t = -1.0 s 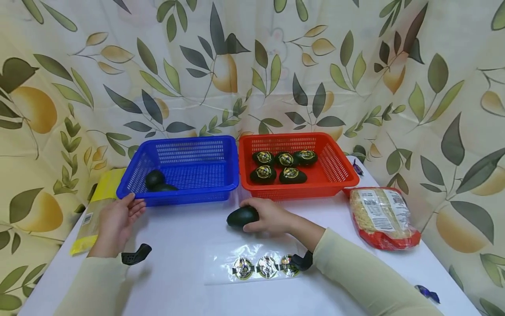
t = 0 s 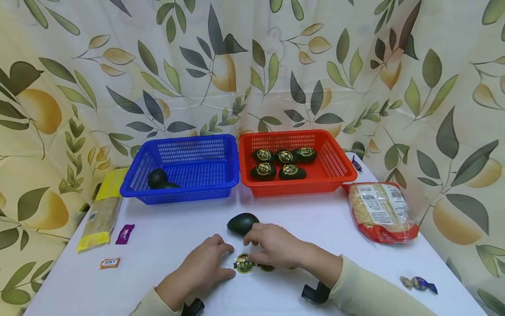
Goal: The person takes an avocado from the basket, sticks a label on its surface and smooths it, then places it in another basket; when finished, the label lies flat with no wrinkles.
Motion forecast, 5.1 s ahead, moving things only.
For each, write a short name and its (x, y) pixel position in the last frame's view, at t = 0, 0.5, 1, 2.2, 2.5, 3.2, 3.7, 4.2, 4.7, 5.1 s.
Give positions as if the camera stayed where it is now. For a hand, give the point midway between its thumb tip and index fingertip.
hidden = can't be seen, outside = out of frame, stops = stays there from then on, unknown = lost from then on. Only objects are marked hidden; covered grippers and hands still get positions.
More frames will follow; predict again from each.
round black and gold label: (244, 262) (242, 264) (242, 259) (245, 218) stops
left hand: (243, 262) (243, 262) (243, 262) (248, 222) (249, 218) (253, 213) (255, 212) (251, 209) (253, 216) (252, 216)
right hand: (255, 248) (252, 263) (253, 255) (263, 220) (265, 217) (261, 210) (256, 212) (257, 214) (254, 216) (254, 219)

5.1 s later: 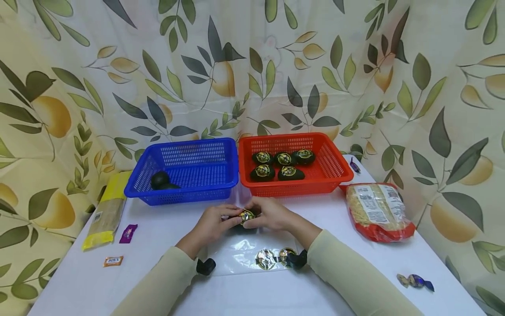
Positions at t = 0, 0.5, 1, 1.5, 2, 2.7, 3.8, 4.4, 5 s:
dark green avocado: (247, 219) (279, 211) (310, 160) (308, 160) (308, 169) stops
dark green avocado: (170, 187) (170, 187) (170, 187) (170, 187) (170, 187) (170, 187) (173, 183) (173, 175) (210, 177)
round black and gold label: (247, 216) (284, 207) (312, 156) (308, 157) (309, 167) stops
left hand: (251, 215) (259, 201) (268, 186) (267, 186) (267, 188) (149, 195) stops
right hand: (253, 218) (289, 206) (321, 158) (317, 159) (315, 165) (228, 156) (175, 190) (172, 176) (216, 177)

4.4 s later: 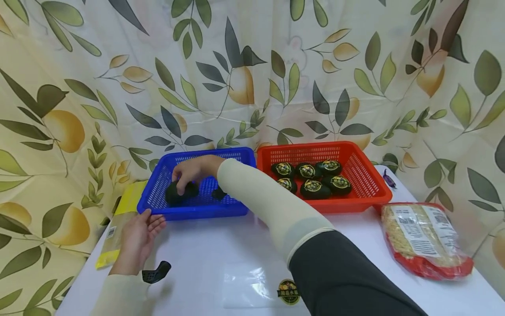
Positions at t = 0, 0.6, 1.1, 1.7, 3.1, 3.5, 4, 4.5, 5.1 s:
dark green avocado: (186, 190) (227, 200) (255, 238) (256, 234) stops
round black and gold label: (289, 292) (289, 292) (289, 292) (289, 292) (287, 296) (283, 278) (265, 250) (256, 227) (254, 224)
left hand: (160, 209) (160, 209) (160, 210) (163, 211) (283, 292) (284, 289) (267, 254) (259, 228) (255, 228)
right hand: (186, 190) (233, 197) (261, 238) (262, 233) (299, 292) (294, 269) (278, 241) (275, 225) (272, 223)

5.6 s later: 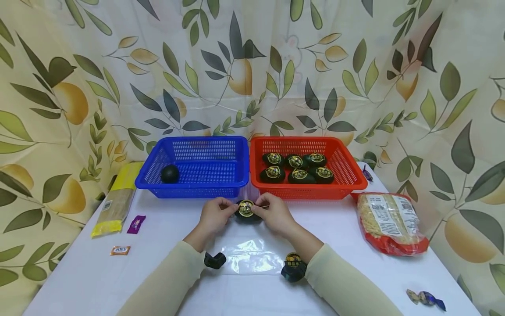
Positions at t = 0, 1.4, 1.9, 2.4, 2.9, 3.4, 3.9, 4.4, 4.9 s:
dark green avocado: (247, 213) (250, 210) (248, 210) (292, 179) (279, 156) (281, 160) (290, 169) stops
round black and gold label: (245, 208) (247, 207) (247, 208) (295, 178) (280, 154) (279, 158) (284, 161) (290, 164) (290, 164)
left hand: (245, 206) (252, 206) (249, 205) (268, 197) (275, 189) (275, 188) (233, 194) (158, 187) (157, 188)
right hand: (262, 207) (255, 208) (255, 212) (297, 181) (287, 157) (287, 159) (257, 151) (202, 162) (184, 158)

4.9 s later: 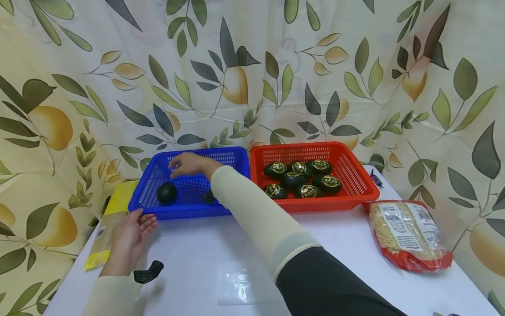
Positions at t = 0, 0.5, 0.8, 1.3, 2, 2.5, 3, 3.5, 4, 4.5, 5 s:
dark green avocado: (166, 193) (167, 193) (168, 191) (183, 179) (255, 233) (260, 238) stops
round black and gold label: (304, 287) (304, 287) (304, 287) (304, 287) (304, 287) (304, 287) (304, 287) (304, 287) (305, 288) (304, 281) (283, 264)
left hand: (151, 209) (151, 210) (151, 210) (151, 208) (150, 207) (163, 215) (268, 273) (297, 284) (297, 284) (297, 285) (289, 259)
right hand: (179, 174) (171, 197) (173, 194) (190, 183) (259, 234) (264, 236) (288, 247) (309, 287) (308, 289) (315, 277) (298, 265)

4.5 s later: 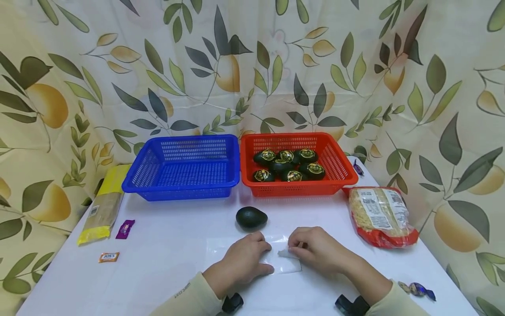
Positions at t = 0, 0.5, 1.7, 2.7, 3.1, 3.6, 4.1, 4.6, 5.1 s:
dark green avocado: (252, 218) (252, 218) (250, 221) (249, 218) (248, 219) (249, 217) (257, 217) (295, 181) (278, 141)
round black and gold label: (286, 253) (267, 236) (250, 214) (247, 212) (246, 214) (247, 213) (257, 214) (297, 177) (280, 136)
left hand: (281, 260) (274, 235) (252, 217) (253, 209) (251, 211) (251, 212) (254, 204) (270, 185) (270, 185)
right hand: (297, 251) (281, 238) (268, 217) (256, 212) (255, 212) (251, 215) (262, 219) (299, 183) (284, 141)

